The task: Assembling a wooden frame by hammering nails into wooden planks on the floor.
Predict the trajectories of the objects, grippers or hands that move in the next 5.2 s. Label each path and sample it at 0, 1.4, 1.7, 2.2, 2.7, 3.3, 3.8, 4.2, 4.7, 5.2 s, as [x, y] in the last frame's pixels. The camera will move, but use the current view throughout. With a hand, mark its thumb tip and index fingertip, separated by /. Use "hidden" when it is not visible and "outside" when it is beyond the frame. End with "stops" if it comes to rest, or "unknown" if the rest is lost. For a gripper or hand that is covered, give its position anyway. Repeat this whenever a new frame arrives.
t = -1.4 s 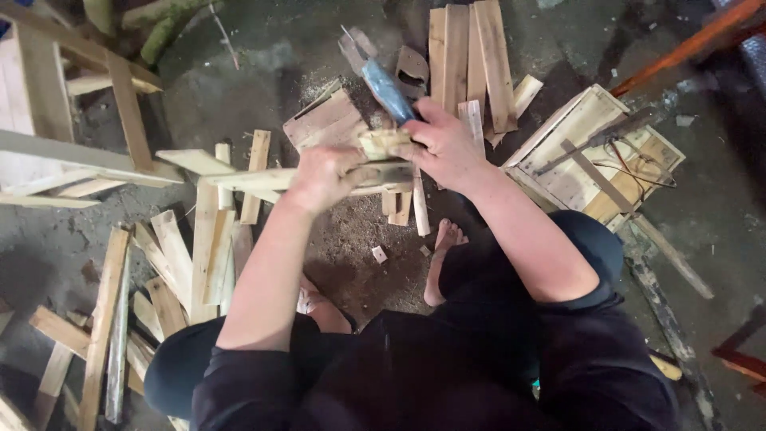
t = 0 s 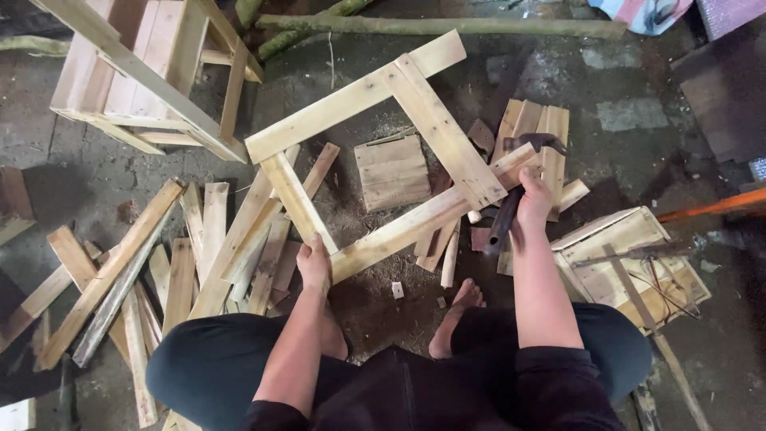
wooden plank frame: [440, 132] [428, 124] [426, 123] [376, 150] [369, 156] [330, 169] [334, 150] [362, 124] [316, 192] [280, 202]
claw hammer: [512, 201] [477, 234] [445, 257] stops
left hand: [320, 232]/[322, 237] [309, 224]/[312, 237] [273, 193]/[268, 212] [314, 179]/[284, 171] [256, 200]/[243, 172] [222, 205]/[218, 193] [212, 171]/[213, 157] [227, 132]/[225, 118] [210, 238]/[201, 222] [176, 241]/[173, 228]
right hand: [524, 167]/[525, 185] [466, 243]/[468, 233] [505, 179]/[515, 172] [444, 107]/[449, 83] [482, 98]/[485, 96] [451, 114]/[433, 112] [465, 114]/[459, 103] [526, 89]/[520, 81] [428, 139]/[418, 136] [388, 147]/[379, 155]

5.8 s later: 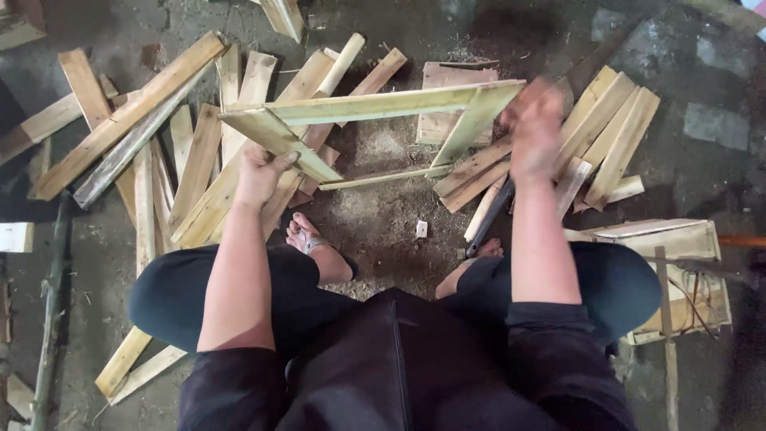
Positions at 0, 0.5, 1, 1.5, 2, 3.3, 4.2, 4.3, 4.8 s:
wooden plank frame: [377, 107] [374, 117] [377, 167] [372, 162] [387, 155] [417, 163] [444, 142] [449, 141] [476, 117]
left hand: [293, 158]/[292, 147] [312, 183]/[310, 171] [291, 131]/[284, 138] [272, 178]/[250, 124] [290, 181]/[278, 144] [330, 192]/[317, 185] [353, 145]/[352, 118] [358, 141]/[358, 117] [395, 112]/[396, 104]
right hand: [526, 108]/[529, 85] [438, 176]/[458, 160] [444, 144]/[456, 129] [455, 126]/[459, 116] [482, 125]/[489, 111] [511, 136]/[522, 127] [534, 141]/[542, 136] [533, 140]/[542, 138] [549, 117]/[562, 115]

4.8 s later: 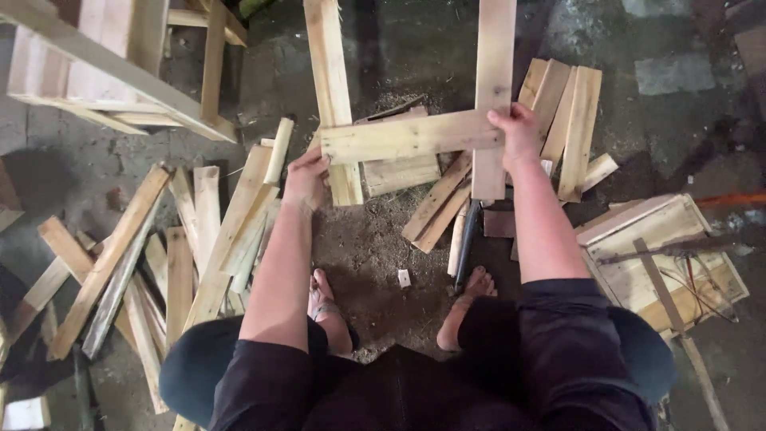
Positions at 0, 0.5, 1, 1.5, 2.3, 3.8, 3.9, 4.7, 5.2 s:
wooden plank frame: [410, 136] [424, 128] [423, 119] [426, 118] [429, 125] [415, 124] stops
claw hammer: [467, 243] [467, 243] [467, 243] [483, 219] [433, 177] [396, 171] [394, 171] [395, 165] [398, 158]
left hand: [329, 155]/[328, 146] [362, 154]/[360, 147] [368, 144]/[362, 141] [376, 150]/[374, 152] [379, 155]/[375, 158] [365, 151]/[363, 150] stops
right hand: [485, 115]/[498, 109] [477, 104]/[486, 100] [473, 95]/[482, 95] [472, 211]/[487, 226] [422, 187]/[434, 179] [386, 166]/[388, 173] [385, 166]/[387, 171] [384, 162]/[389, 171] [386, 154]/[390, 164]

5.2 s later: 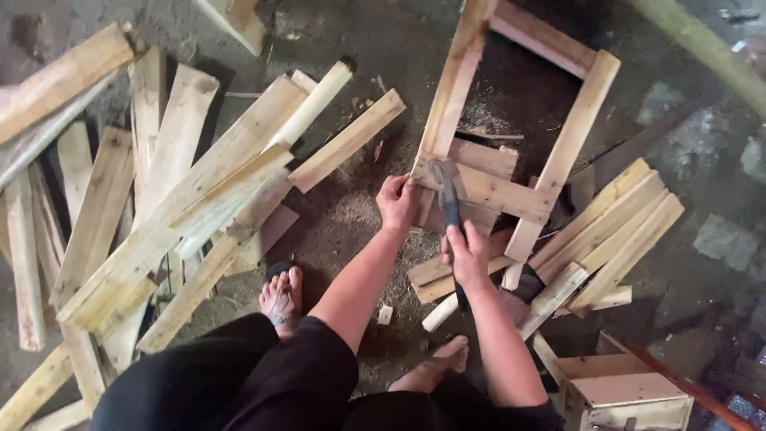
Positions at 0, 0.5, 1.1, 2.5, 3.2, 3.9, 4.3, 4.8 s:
wooden plank frame: [488, 192] [488, 187] [487, 187] [493, 190] [493, 192] [678, 172] [585, 307] outside
claw hammer: [452, 220] [454, 221] [471, 243] [445, 302] stops
left hand: [413, 183]/[412, 182] [410, 181]/[411, 180] [423, 179]/[415, 176] [433, 192]/[431, 190] [442, 197]/[441, 187] [441, 274]/[432, 269] [346, 309]/[342, 280] outside
right hand: [449, 224]/[445, 234] [451, 228]/[449, 239] [469, 248]/[466, 258] [476, 242]/[480, 239] [583, 160]/[582, 165] [681, 357]/[704, 363] [631, 401]/[659, 401] [566, 328]/[576, 320]

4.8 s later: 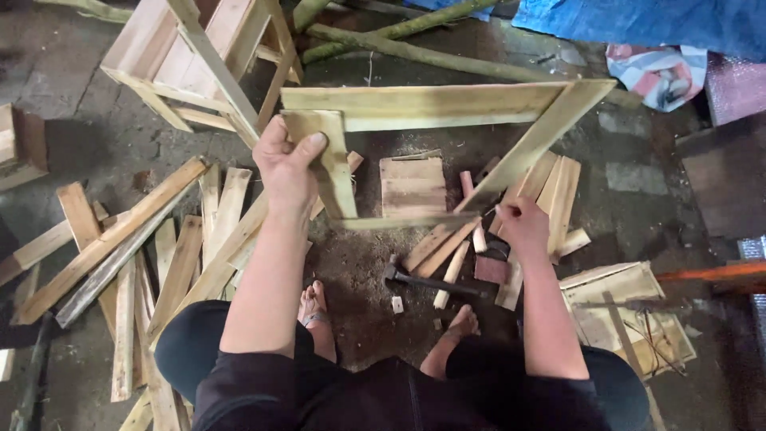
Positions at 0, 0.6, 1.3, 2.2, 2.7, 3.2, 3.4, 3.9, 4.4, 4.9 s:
wooden plank frame: [437, 105] [475, 120] [445, 207] [474, 235] [472, 216] [423, 197] [417, 194] [318, 205] [352, 205] [358, 206]
left hand: [324, 137]/[306, 126] [458, 184]/[457, 167] [442, 202]/[449, 181] [451, 230]/[450, 208] [453, 205]/[465, 136] [322, 125]/[308, 85] [299, 191]/[310, 175] [405, 204]/[415, 182] [419, 201]/[437, 199] [434, 205]/[436, 198]
right hand: [499, 211]/[507, 209] [425, 188]/[469, 150] [465, 221]/[452, 174] [494, 238]/[468, 204] [488, 198]/[471, 183] [523, 185]/[526, 172] [526, 188]/[523, 173] [456, 206]/[452, 193] [481, 205]/[464, 193] [484, 208]/[458, 199]

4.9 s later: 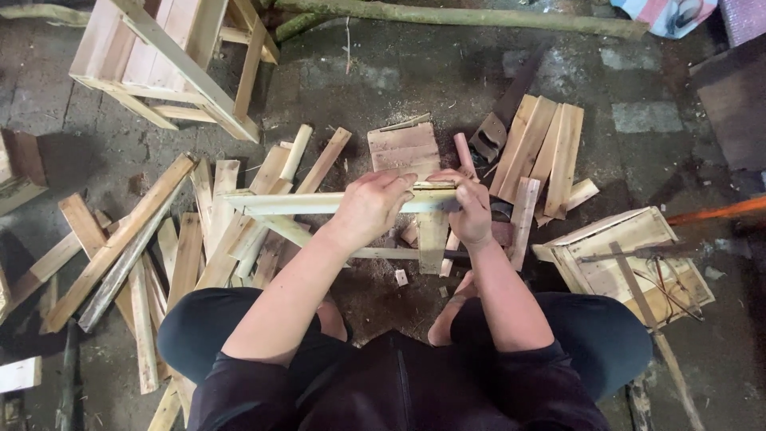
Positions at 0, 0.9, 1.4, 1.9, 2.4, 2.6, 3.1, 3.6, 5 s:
wooden plank frame: [329, 204] [324, 200] [328, 193] [330, 197] [332, 200] [332, 201] [330, 202] [331, 196] [398, 159]
left hand: [410, 191]/[413, 183] [416, 197]/[419, 173] [418, 187]/[413, 181] [415, 192]/[412, 185] [418, 196]/[412, 189] [414, 192]/[407, 189] [414, 198]/[409, 191] [412, 189]/[404, 185] [440, 198]/[434, 203]
right hand: [461, 187]/[434, 181] [443, 181]/[429, 171] [456, 184]/[438, 180] [434, 190]/[428, 177] [442, 201]/[447, 162] [435, 205]/[451, 171] [433, 202]/[446, 181] [435, 191]/[434, 183] [463, 191]/[462, 196]

